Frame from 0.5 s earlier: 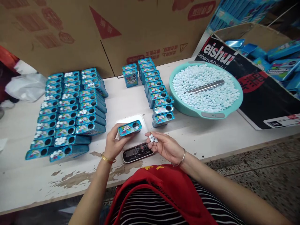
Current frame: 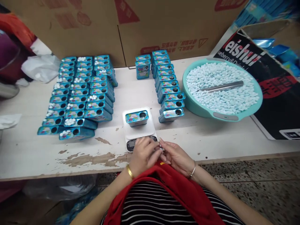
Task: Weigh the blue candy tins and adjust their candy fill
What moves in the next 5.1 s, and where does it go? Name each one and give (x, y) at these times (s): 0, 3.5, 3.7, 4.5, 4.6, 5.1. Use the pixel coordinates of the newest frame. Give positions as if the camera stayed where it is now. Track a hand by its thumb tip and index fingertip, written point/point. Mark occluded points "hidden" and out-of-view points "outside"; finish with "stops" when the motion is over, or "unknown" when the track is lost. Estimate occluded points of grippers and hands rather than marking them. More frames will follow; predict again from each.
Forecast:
blue candy tin: (137, 118) (137, 118) (137, 118) (132, 124) (132, 124) (136, 122)
handful of white candies: hidden (199, 181) (191, 183) (167, 151) (161, 147) hidden
right hand: (160, 140)/(158, 151) (195, 175)/(188, 176) (190, 175)/(182, 169) (166, 145)/(160, 146) (161, 137)/(155, 141) (150, 121)/(148, 123)

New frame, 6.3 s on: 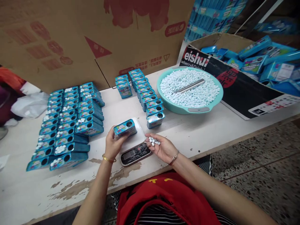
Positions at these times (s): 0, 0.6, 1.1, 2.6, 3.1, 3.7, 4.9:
handful of white candies: (154, 141) (161, 150) (152, 148) (142, 136) (155, 141) (155, 145) (145, 138)
left hand: (129, 133)/(123, 128) (107, 157)/(106, 154) (108, 160)/(108, 156) (123, 136)/(123, 128) (126, 136)/(117, 124) (106, 137)/(105, 131) (126, 136)/(123, 127)
right hand: (150, 135)/(147, 135) (156, 145)/(153, 144) (147, 143)/(145, 143) (138, 129)/(136, 130) (151, 136)/(147, 135) (149, 139)/(147, 139) (141, 131)/(137, 133)

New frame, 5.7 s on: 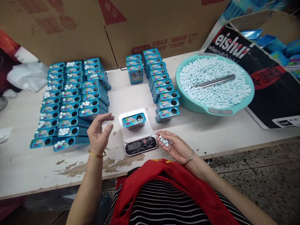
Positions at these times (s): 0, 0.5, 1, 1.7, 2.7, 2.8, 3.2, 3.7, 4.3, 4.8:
blue candy tin: (134, 121) (134, 121) (134, 121) (134, 122) (132, 121) (132, 121) (132, 121) (133, 77) (136, 76) (136, 76)
blue candy tin: (93, 112) (93, 112) (93, 112) (93, 112) (93, 112) (93, 112) (93, 112) (93, 112) (88, 114) (135, 120)
handful of white candies: (165, 141) (156, 133) (153, 122) (166, 131) (163, 131) (160, 129) (152, 122) (169, 136) (163, 145) (176, 146)
left hand: (112, 124)/(111, 115) (121, 124)/(120, 115) (115, 126)/(114, 119) (131, 131)/(126, 117) (110, 126)/(109, 118) (111, 126)/(110, 119) (122, 130)/(118, 116) (134, 80)/(133, 73) (96, 117)/(94, 118) (141, 124)/(137, 123)
right hand: (160, 134)/(158, 134) (150, 123)/(149, 127) (142, 112)/(142, 116) (158, 121)/(155, 124) (156, 121)/(153, 124) (151, 119)/(148, 122) (140, 113)/(136, 115) (161, 124)/(154, 129) (155, 135)/(152, 141) (172, 134)/(167, 139)

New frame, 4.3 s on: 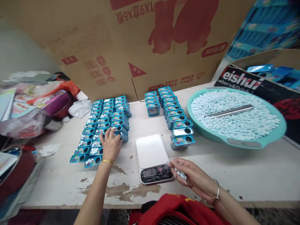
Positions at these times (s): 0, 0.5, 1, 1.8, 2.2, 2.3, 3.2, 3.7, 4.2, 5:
blue candy tin: (116, 137) (153, 145) (151, 146) (151, 146) (151, 144) (150, 137) (156, 113) stops
blue candy tin: (118, 129) (118, 129) (118, 129) (118, 129) (118, 129) (118, 129) (118, 131) (148, 145) (151, 146) (151, 146)
handful of white candies: (181, 174) (196, 178) (193, 178) (177, 163) (179, 165) (179, 167) (177, 177) (193, 186) (195, 183) (169, 153)
left hand: (122, 140)/(120, 140) (158, 149)/(155, 147) (129, 151)/(127, 145) (150, 158)/(149, 146) (158, 147)/(154, 134) (155, 138)/(153, 129) (121, 132)/(121, 128) (151, 147)/(147, 146) (137, 144)/(133, 139) (142, 153)/(143, 148)
right hand: (172, 161)/(170, 168) (190, 163)/(185, 168) (187, 168)/(184, 168) (171, 153)/(168, 156) (173, 155)/(170, 159) (173, 156)/(170, 160) (171, 165)/(168, 170) (187, 174)/(182, 176) (188, 170)/(184, 172) (161, 143)/(159, 147)

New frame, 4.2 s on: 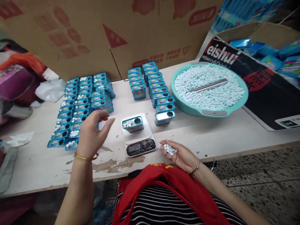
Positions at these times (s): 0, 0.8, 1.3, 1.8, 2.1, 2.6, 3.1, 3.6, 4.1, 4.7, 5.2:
handful of white candies: (170, 149) (147, 126) (158, 132) (168, 138) (171, 144) (157, 144) (150, 145) (165, 140) (165, 144) hidden hidden
left hand: (115, 120)/(111, 116) (122, 129)/(124, 126) (117, 129)/(119, 127) (114, 130)/(115, 125) (122, 132)/(122, 124) (129, 128)/(129, 125) (127, 125)/(128, 125) (112, 121)/(113, 118) (125, 127)/(125, 121) (129, 125)/(129, 122) (137, 133)/(136, 119)
right hand: (165, 140)/(161, 143) (139, 117)/(138, 122) (132, 113)/(130, 114) (162, 131)/(159, 130) (165, 137)/(163, 137) (150, 135)/(147, 138) (141, 136)/(139, 141) (161, 132)/(156, 134) (159, 132)/(157, 138) (136, 120)/(134, 124) (148, 125)/(144, 127)

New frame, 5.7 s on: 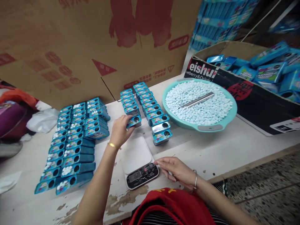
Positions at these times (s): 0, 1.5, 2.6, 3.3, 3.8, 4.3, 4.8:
handful of white candies: hidden (182, 183) hidden (167, 162) (156, 162) (156, 171) (154, 173)
left hand: (135, 127)/(133, 120) (116, 163)/(112, 158) (114, 174)/(114, 172) (114, 171)/(113, 169) (124, 162)/(122, 155) (126, 158)/(127, 155) (135, 165)/(136, 156)
right hand: (157, 162)/(153, 167) (173, 177)/(172, 173) (135, 150)/(131, 151) (153, 154)/(155, 153) (142, 156)/(144, 156) (143, 162)/(144, 165) (146, 158)/(144, 168)

